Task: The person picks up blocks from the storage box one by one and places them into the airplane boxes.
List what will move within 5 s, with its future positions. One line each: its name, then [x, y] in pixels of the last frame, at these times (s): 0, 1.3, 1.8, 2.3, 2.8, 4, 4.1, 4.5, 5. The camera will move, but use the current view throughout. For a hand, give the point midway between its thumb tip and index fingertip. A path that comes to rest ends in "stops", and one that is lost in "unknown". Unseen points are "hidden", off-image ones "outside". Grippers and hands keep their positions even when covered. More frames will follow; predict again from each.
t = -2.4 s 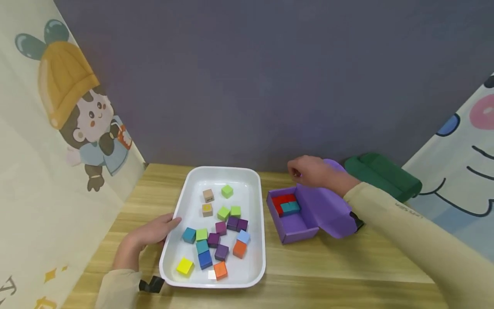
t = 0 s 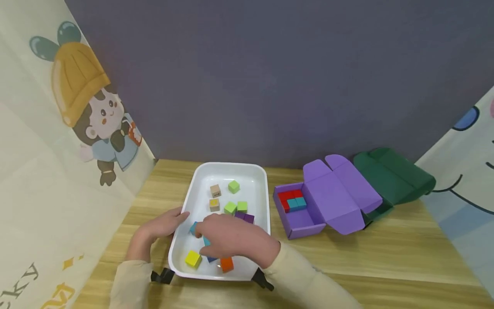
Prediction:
teal cube block: [207, 241] hidden hidden [244, 215] [291, 204] [291, 210] stops
right hand: [200, 249] [202, 245] [210, 238] [244, 219] [292, 209] [296, 214] stops

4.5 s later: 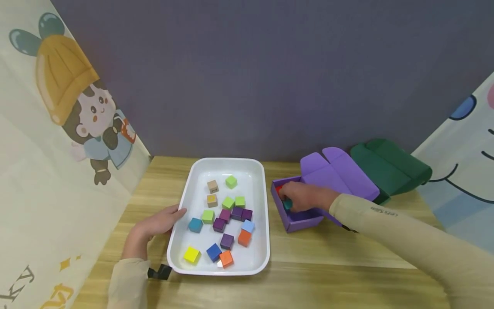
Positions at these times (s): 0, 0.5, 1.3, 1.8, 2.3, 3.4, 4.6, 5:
right hand: [291, 207] [290, 209] [292, 210] [292, 199] [283, 194] [249, 206] [209, 202] [209, 207]

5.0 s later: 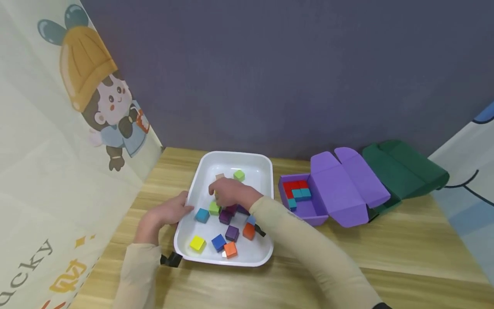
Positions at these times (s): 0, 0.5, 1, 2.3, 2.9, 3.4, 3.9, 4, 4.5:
yellow-topped wooden cube block: hidden hidden hidden [267, 179] [303, 188] [310, 188] [310, 193] [310, 193] [308, 197]
right hand: [215, 199] [217, 197] [219, 198] [266, 179] [303, 191] [308, 191] [308, 196] [308, 197] [307, 201]

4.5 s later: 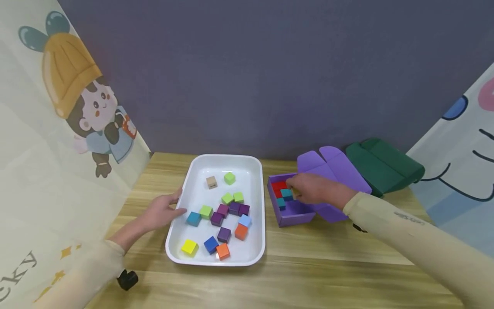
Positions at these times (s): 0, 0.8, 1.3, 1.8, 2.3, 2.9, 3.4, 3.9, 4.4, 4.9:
yellow-topped wooden cube block: [296, 193] [290, 198] hidden hidden hidden [288, 201] stops
left hand: [184, 200] [180, 208] [182, 211] stops
right hand: [295, 197] [293, 199] [292, 200] [292, 200] [290, 201] [292, 198] [291, 173] [266, 165] [248, 181] [218, 184]

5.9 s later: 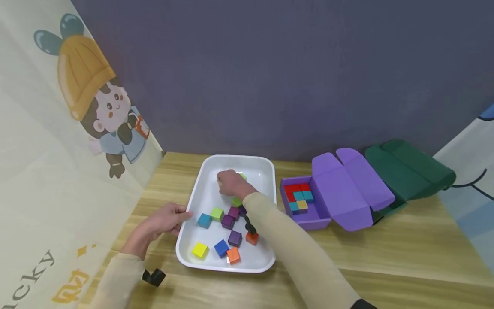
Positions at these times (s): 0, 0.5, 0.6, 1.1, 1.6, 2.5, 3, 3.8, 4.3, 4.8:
plain wooden cube block: [220, 184] [218, 186] [218, 186] [216, 188] [251, 191] [313, 191] [320, 196] [314, 202] hidden hidden
right hand: [221, 186] [220, 188] [220, 188] [214, 190] [247, 193] [312, 196] [319, 201] [317, 203] [315, 203] [313, 206]

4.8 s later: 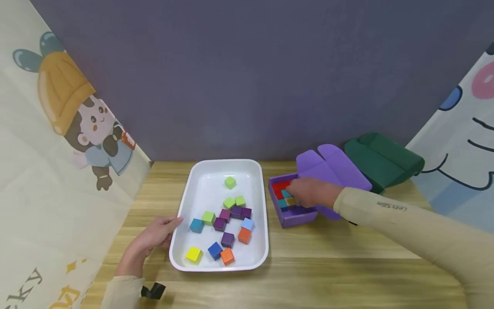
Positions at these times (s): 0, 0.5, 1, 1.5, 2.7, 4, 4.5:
right hand: [299, 201] [300, 193] [299, 193] [299, 195] [296, 194] [271, 191] [232, 206]

